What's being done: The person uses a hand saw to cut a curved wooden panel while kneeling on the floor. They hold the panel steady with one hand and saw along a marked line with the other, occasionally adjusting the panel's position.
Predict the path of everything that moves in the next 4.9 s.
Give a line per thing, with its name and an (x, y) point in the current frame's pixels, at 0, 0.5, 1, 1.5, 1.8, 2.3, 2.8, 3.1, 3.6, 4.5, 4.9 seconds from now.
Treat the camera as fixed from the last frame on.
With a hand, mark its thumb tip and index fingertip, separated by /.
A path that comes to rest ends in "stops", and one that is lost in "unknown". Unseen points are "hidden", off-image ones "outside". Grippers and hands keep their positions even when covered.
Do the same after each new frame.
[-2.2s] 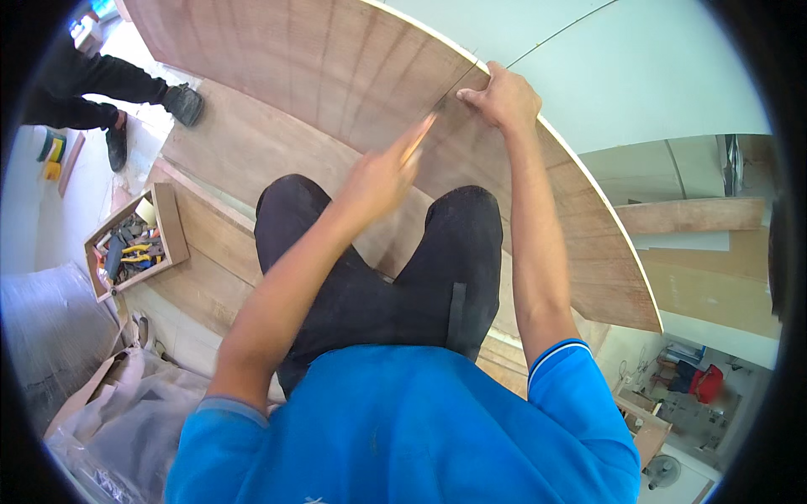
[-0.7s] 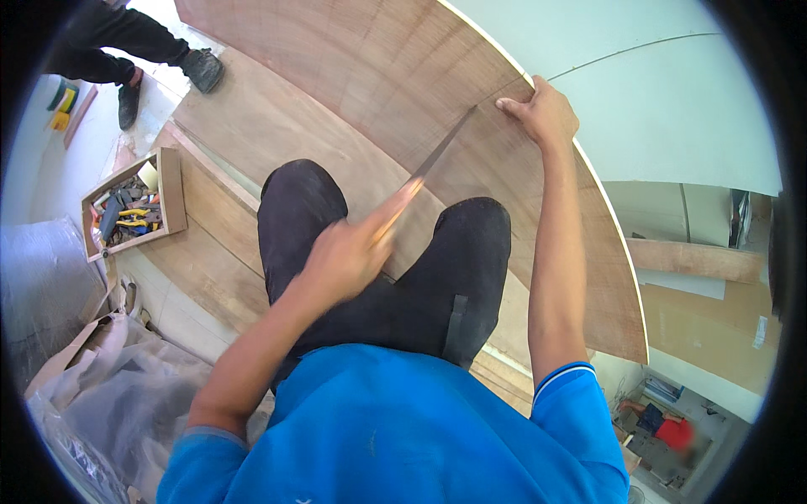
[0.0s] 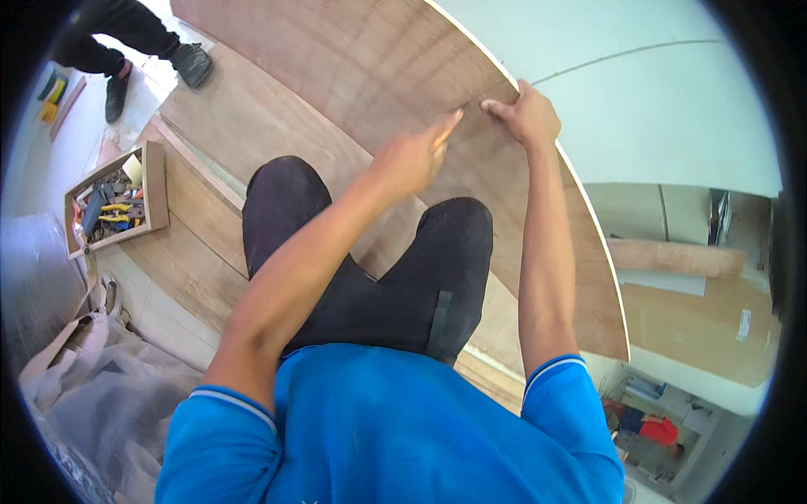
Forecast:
hand saw with wooden handle: (451, 122) (456, 112) (453, 116) (431, 141) (382, 221) (387, 209) (399, 202) (450, 113) (443, 122) (429, 154) (388, 155)
large plywood panel: (435, 107) (431, 103) (433, 106) (441, 116) (451, 129) (447, 128) (445, 130) (426, 104) (429, 109) (444, 115) (496, 169)
left hand: (436, 157)/(452, 120) (442, 145)/(459, 108) (437, 150)/(455, 110) (412, 179)/(428, 142) (367, 257)/(388, 208) (368, 254)/(393, 203) (378, 244)/(406, 187) (426, 148)/(448, 110) (408, 162)/(432, 122) (400, 198)/(404, 158) (367, 187)/(364, 158)
right hand: (485, 109)/(515, 105) (483, 105)/(513, 101) (483, 104)/(513, 102) (486, 101)/(516, 96) (497, 113)/(527, 110) (493, 115)/(523, 113) (492, 115)/(520, 113) (478, 104)/(508, 100) (478, 102)/(510, 98) (487, 105)/(515, 96) (463, 91)/(473, 87)

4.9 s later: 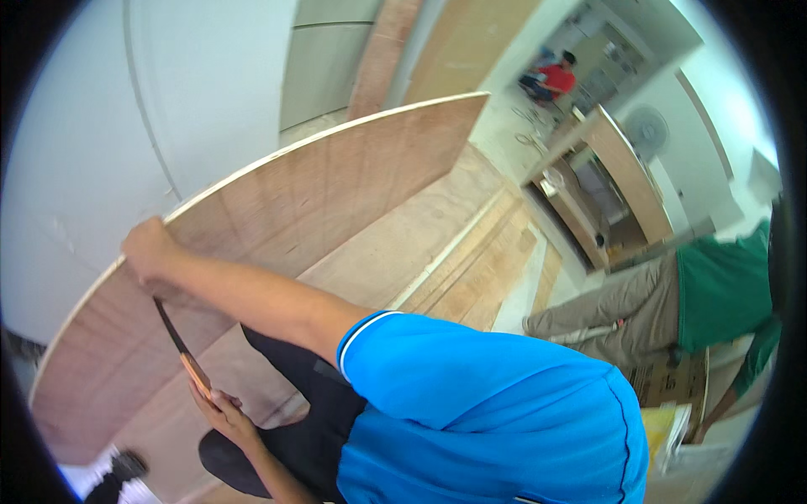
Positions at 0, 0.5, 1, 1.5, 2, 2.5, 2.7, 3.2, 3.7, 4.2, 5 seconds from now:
hand saw with wooden handle: (189, 362) (189, 362) (198, 361) (204, 363) (202, 350) (198, 343) (195, 346) (181, 341) (189, 360) (156, 323) (224, 415)
large plywood panel: (221, 246) (218, 256) (212, 244) (225, 250) (160, 301) (162, 295) (159, 297) (159, 297) (161, 301) (153, 314) (168, 316)
left hand: (212, 390)/(192, 380) (223, 389)/(198, 381) (223, 380)/(200, 370) (227, 383)/(201, 373) (228, 371)/(192, 367) (227, 371)/(200, 362) (223, 372)/(198, 364) (216, 369)/(185, 354) (223, 393)/(196, 377) (190, 348)/(169, 333) (261, 437)/(229, 419)
right hand: (146, 272)/(143, 260) (144, 275)/(139, 262) (133, 283)/(138, 255) (135, 286)/(141, 260) (144, 268)/(144, 230) (158, 259)/(154, 226) (154, 261)/(151, 227) (153, 259)/(146, 225) (138, 266)/(139, 229) (136, 282)/(139, 243) (145, 287)/(148, 248)

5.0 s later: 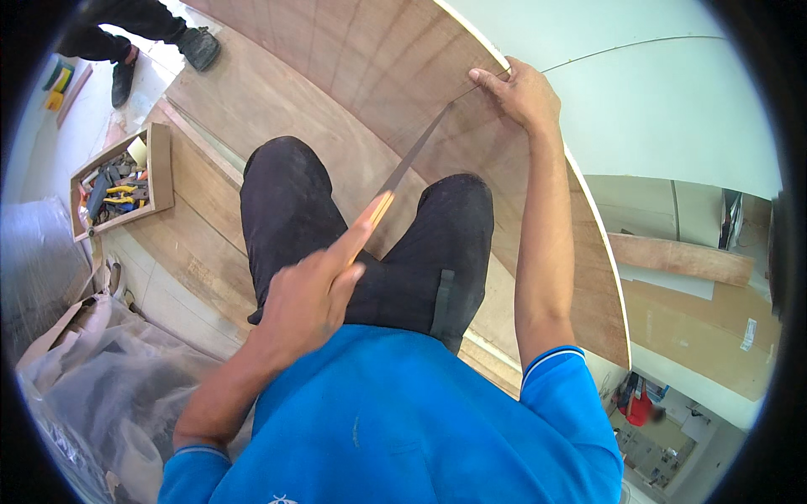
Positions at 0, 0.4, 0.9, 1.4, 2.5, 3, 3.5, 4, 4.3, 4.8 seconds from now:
hand saw with wooden handle: (383, 202) (417, 151) (434, 124) (430, 126) (404, 162) (411, 152) (420, 140) (421, 129) (416, 134) (419, 146)
left hand: (368, 254)/(378, 208) (399, 200)/(410, 163) (421, 165)/(430, 131) (412, 172)/(421, 141) (383, 212)/(395, 169) (392, 196)/(400, 161) (399, 183)/(408, 146) (399, 172)/(406, 140) (386, 182)/(397, 150) (385, 193)/(395, 156)
right hand: (472, 76)/(501, 74) (475, 72)/(502, 70) (474, 68)/(500, 65) (476, 66)/(503, 63) (477, 71)/(505, 68) (475, 71)/(502, 66) (475, 67)/(502, 64) (473, 63)/(501, 58) (479, 65)/(508, 60) (477, 69)/(506, 64)

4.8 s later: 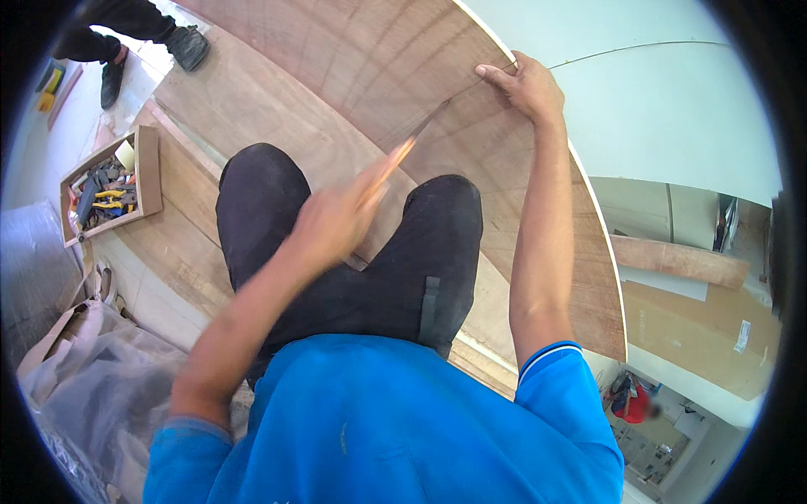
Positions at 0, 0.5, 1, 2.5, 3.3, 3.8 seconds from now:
hand saw with wooden handle: (403, 149) (397, 164) (379, 181) (355, 201) (416, 102) (417, 103)
large plywood panel: (436, 98) (440, 100) (439, 100) (430, 99) (415, 85) (414, 88)
left hand: (369, 200)/(378, 160) (365, 208)/(376, 168) (354, 222)/(366, 179) (337, 251)/(346, 204) (399, 142)/(407, 106) (393, 145)/(404, 111)

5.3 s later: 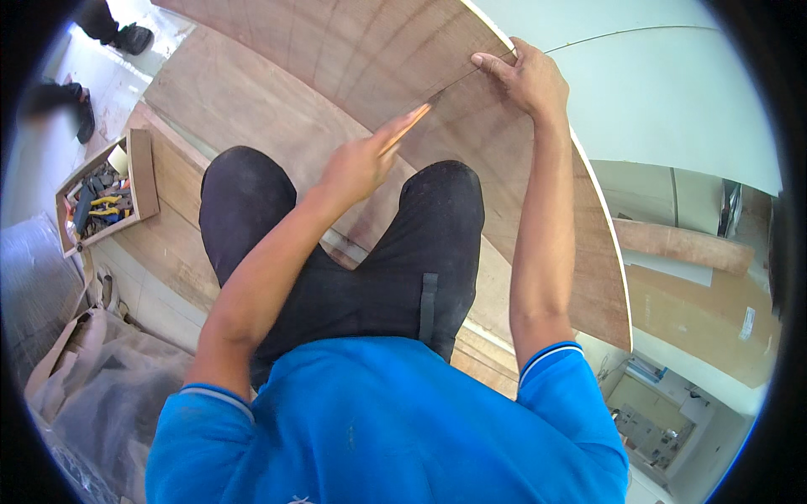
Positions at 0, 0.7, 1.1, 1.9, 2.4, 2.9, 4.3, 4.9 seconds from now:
hand saw with wooden handle: (419, 115) (433, 109) (443, 102) (374, 202) (381, 183) (401, 160) (436, 119) (436, 119)
large plywood panel: (431, 88) (434, 85) (431, 86) (447, 94) (446, 92) (448, 93) (429, 80) (470, 118)
left hand: (390, 166)/(403, 130) (417, 148)/(430, 108) (426, 135)/(438, 100) (344, 255)/(360, 201) (348, 244)/(366, 194) (363, 216)/(377, 170) (370, 164)/(366, 142) (335, 152)/(340, 132)
right hand: (476, 62)/(511, 52) (476, 59)/(509, 49) (474, 59)/(506, 57) (491, 66)/(523, 56) (488, 68)/(520, 60) (490, 67)/(522, 60) (493, 68)/(520, 60) (469, 87)/(494, 86)

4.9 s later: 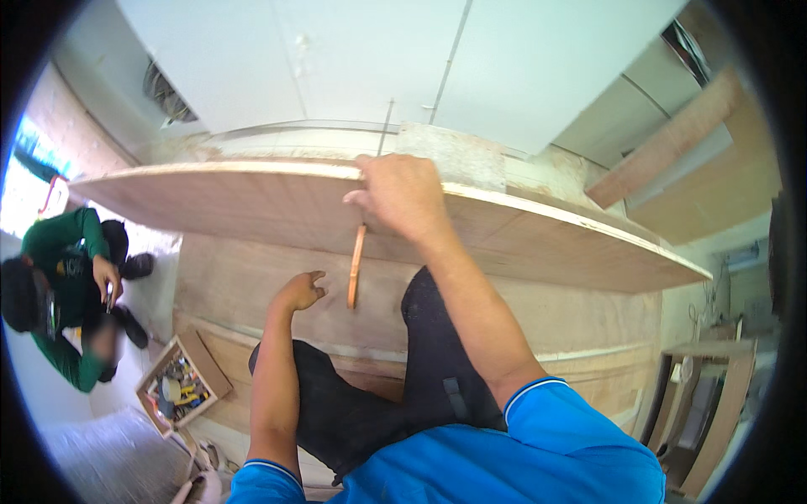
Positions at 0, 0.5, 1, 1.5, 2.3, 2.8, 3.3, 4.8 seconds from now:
large plywood panel: (372, 224) (349, 214) (334, 225) (341, 213) (344, 219) (347, 216) (344, 217) (336, 221)
left hand: (325, 294)/(321, 273) (326, 291)/(321, 272) (344, 288)/(337, 268) (334, 288)/(328, 266) (332, 286)/(325, 266) (331, 286)/(325, 266) (330, 284)/(325, 261) (340, 285)/(333, 265)
right hand: (351, 201)/(372, 179) (344, 198)/(369, 176) (352, 191)/(378, 166) (349, 190)/(376, 161) (348, 188)/(376, 158) (369, 193)/(373, 148) (357, 186)/(374, 157) (367, 181)/(387, 151)

